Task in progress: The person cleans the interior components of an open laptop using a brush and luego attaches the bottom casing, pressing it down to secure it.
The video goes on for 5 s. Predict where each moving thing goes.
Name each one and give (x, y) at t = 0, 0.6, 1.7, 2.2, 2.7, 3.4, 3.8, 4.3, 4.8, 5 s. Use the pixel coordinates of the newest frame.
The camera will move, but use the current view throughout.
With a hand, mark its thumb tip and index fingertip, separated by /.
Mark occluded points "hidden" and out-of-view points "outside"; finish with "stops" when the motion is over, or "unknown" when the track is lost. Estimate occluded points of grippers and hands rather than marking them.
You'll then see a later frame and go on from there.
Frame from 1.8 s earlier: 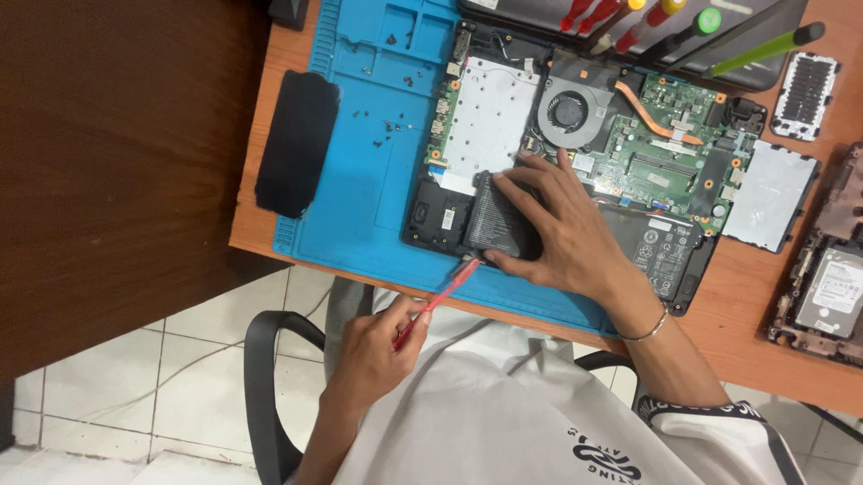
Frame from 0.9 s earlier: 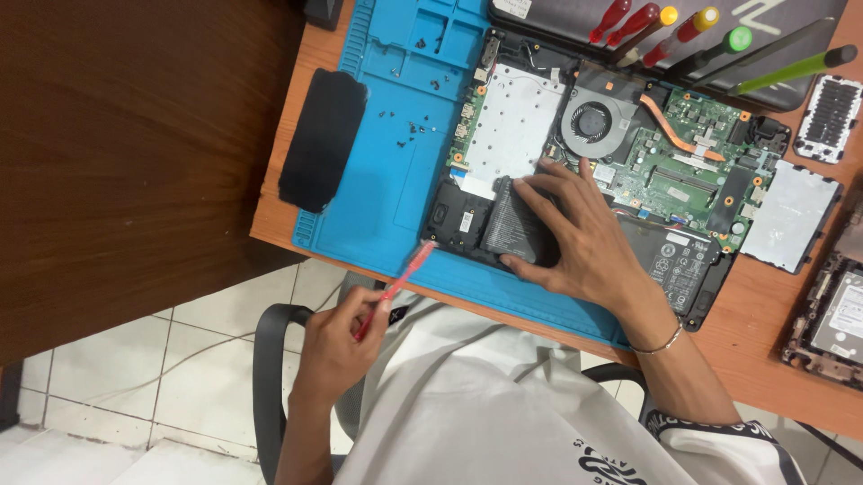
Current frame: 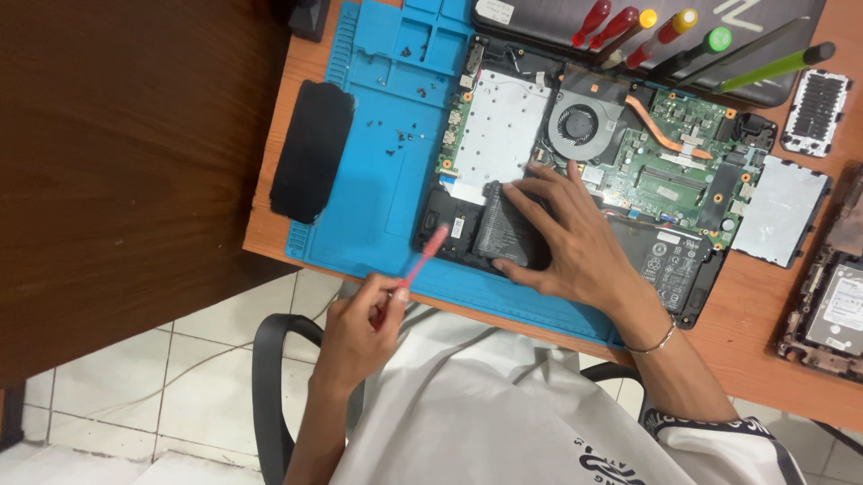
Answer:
pink toothbrush: (411, 275) (426, 251) (459, 240) (449, 226) (469, 231) (462, 251) (451, 276) (446, 295) (450, 288) (431, 270)
left hand: (403, 292)/(399, 291) (418, 270)/(414, 269) (450, 258)/(444, 259) (441, 250)/(437, 251) (461, 251)/(454, 254) (454, 275)/(447, 279) (440, 301)/(434, 303) (430, 314)/(429, 306) (424, 298)/(427, 289) (402, 273)/(403, 266)

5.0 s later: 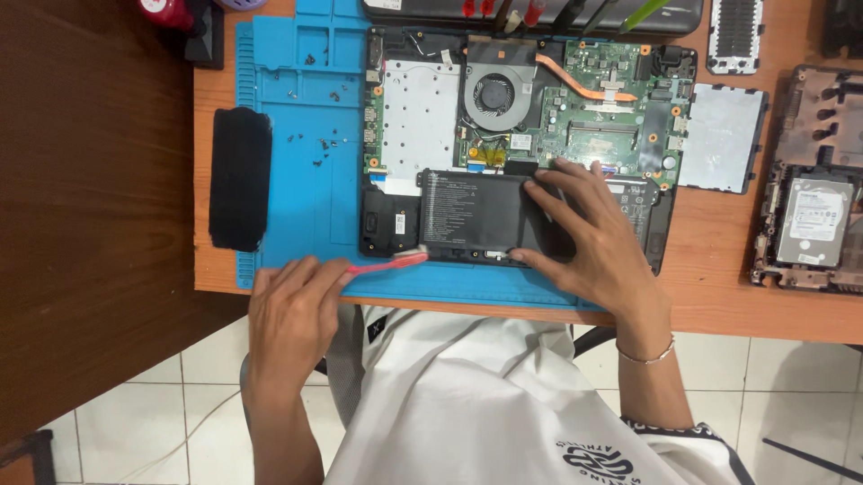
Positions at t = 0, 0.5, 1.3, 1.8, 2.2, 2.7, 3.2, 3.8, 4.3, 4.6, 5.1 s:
pink toothbrush: (374, 267) (397, 258) (415, 265) (426, 263) (427, 264) (419, 267) (423, 267) (371, 272) (385, 272) (359, 278) (354, 280)
left hand: (344, 277)/(345, 270) (368, 261)/(368, 254) (387, 270)/(383, 265) (399, 266)/(394, 262) (396, 271)/(393, 269) (389, 270)/(384, 268) (396, 273)/(389, 270) (340, 279)/(333, 284) (355, 283)/(354, 278) (330, 292)/(325, 293) (327, 294)/(324, 295)
right hand: (515, 257)/(528, 184) (525, 257)/(547, 206) (529, 256)/(547, 220) stops

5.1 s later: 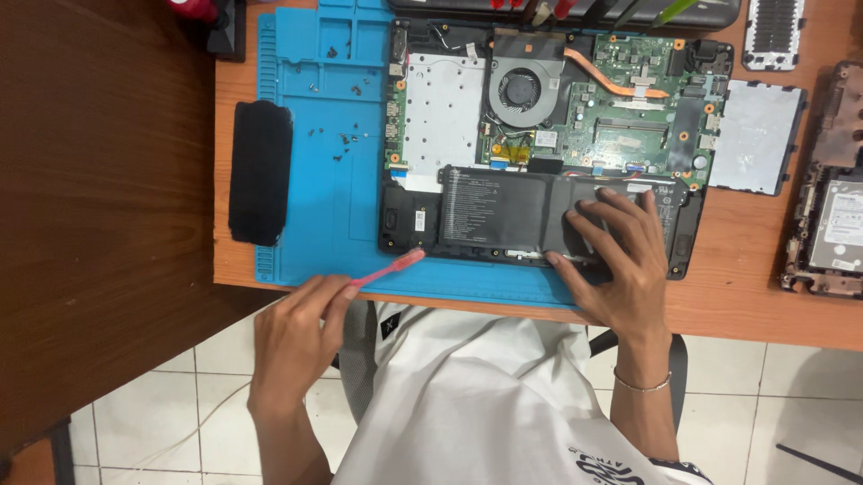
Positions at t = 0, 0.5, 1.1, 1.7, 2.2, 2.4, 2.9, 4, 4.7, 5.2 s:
pink toothbrush: (376, 275) (395, 275) (431, 282) (430, 286) (430, 273) (447, 271) (461, 276) (491, 274) (499, 275) (500, 278)
left hand: (349, 288)/(345, 289) (367, 281)/(365, 281) (401, 286)/(396, 287) (402, 290)/(396, 289) (402, 279)/(395, 276) (419, 277)/(414, 273) (432, 284)/(425, 280) (466, 280)/(456, 275) (472, 278)/(463, 273) (474, 281)/(466, 276)
right hand: (553, 253)/(571, 218) (554, 253)/(572, 220) (553, 257)/(573, 222) (554, 257)/(573, 222) (554, 258)/(572, 223) (552, 259)/(571, 224) (552, 260)/(572, 223) (607, 266)/(617, 241) (608, 288)/(628, 246) (607, 288)/(626, 248)

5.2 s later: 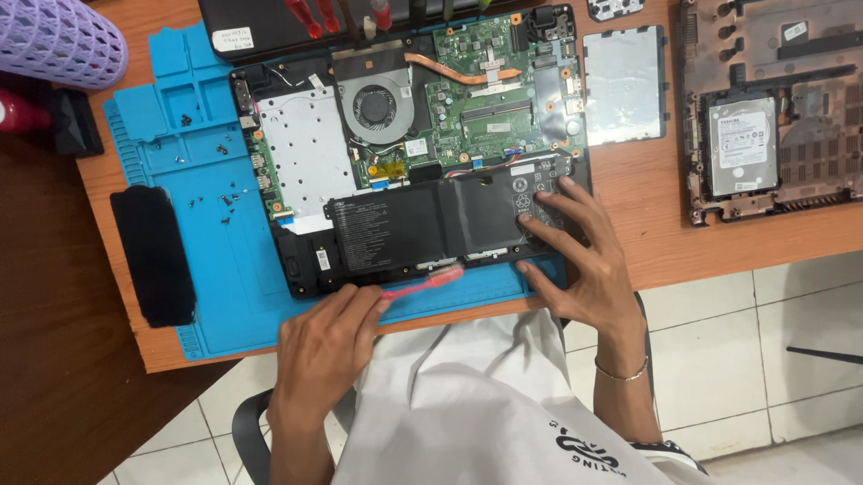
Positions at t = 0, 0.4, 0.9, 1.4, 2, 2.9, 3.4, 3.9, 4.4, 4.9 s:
pink toothbrush: (409, 290) (427, 289) (433, 284) (446, 278) (454, 278) (471, 274) (472, 274) (501, 264) (502, 266) (478, 276)
left hand: (381, 301)/(374, 298) (402, 299)/(391, 298) (405, 294)/(396, 288) (421, 288)/(411, 286) (428, 289)/(417, 283) (445, 288)/(434, 285) (446, 285)/(437, 280) (477, 275)/(464, 273) (474, 276)/(461, 274) (449, 289)/(435, 288)
right hand: (520, 267)/(520, 226) (522, 266)/(521, 225) (523, 266)/(523, 224) (529, 265)/(526, 221) (557, 259)/(554, 219) (560, 259)/(555, 220) (586, 258)/(585, 212) (600, 259)/(587, 212) (603, 259)/(587, 211) (599, 260)/(580, 213)

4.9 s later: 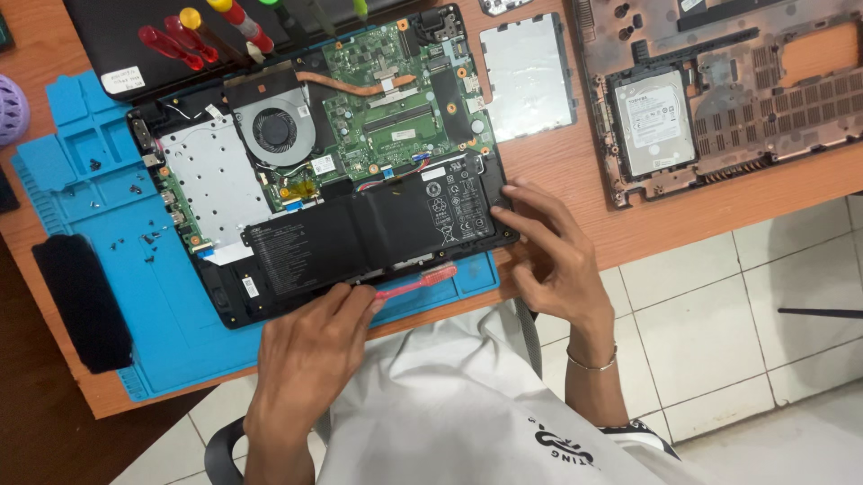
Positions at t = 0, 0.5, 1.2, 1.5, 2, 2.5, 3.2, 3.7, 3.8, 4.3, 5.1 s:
pink toothbrush: (403, 288) (406, 275) (374, 287) (375, 293) (355, 303) (350, 287) (374, 287) (329, 286) (310, 291) (323, 310) (335, 310)
left hand: (374, 305)/(360, 305) (377, 295)/(369, 286) (346, 306)/(337, 304) (349, 311)/(337, 311) (328, 321)/(321, 320) (322, 308)/(317, 303) (345, 306)/(339, 303) (296, 309)/(296, 307) (282, 312)/(279, 312) (296, 330)/(289, 331) (309, 331)/(301, 333)
right hand: (525, 258)/(494, 215) (509, 255)/(470, 208) (507, 256)/(468, 210) (490, 258)/(454, 212) (469, 254)/(434, 223) (468, 256)/(434, 224) (468, 257)/(435, 223) (468, 257)/(433, 223) (465, 256)/(430, 224) (421, 250)/(393, 226) (420, 248)/(393, 226)

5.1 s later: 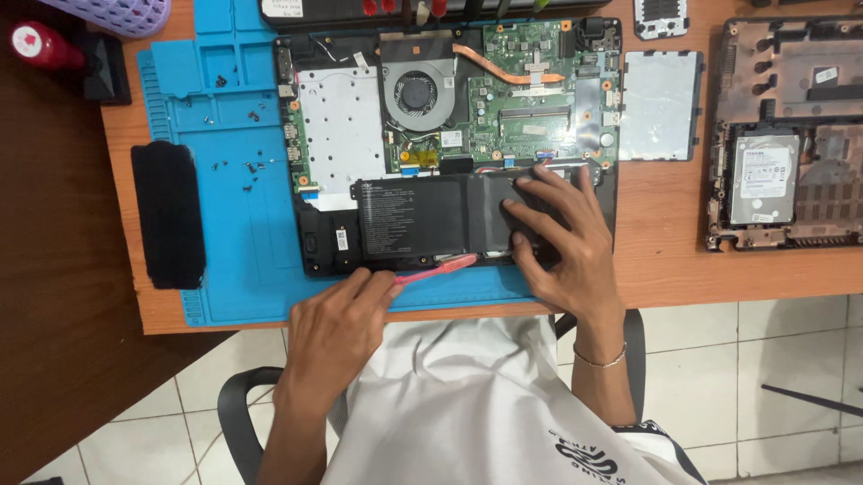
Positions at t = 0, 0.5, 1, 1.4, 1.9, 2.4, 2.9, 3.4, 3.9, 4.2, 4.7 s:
pink toothbrush: (422, 275) (375, 287) (397, 286) (367, 283) (332, 282) (365, 276) (357, 249) (391, 248) (412, 262) (403, 211) (411, 247)
left hand: (393, 289)/(384, 290) (346, 301)/(340, 303) (366, 297)/(360, 295) (338, 299)/(331, 297) (303, 302)/(303, 296) (331, 293)/(330, 294) (330, 267)/(323, 274) (364, 266)/(355, 268) (383, 274)/(371, 276) (378, 227)/(364, 234) (382, 262)/(369, 269)

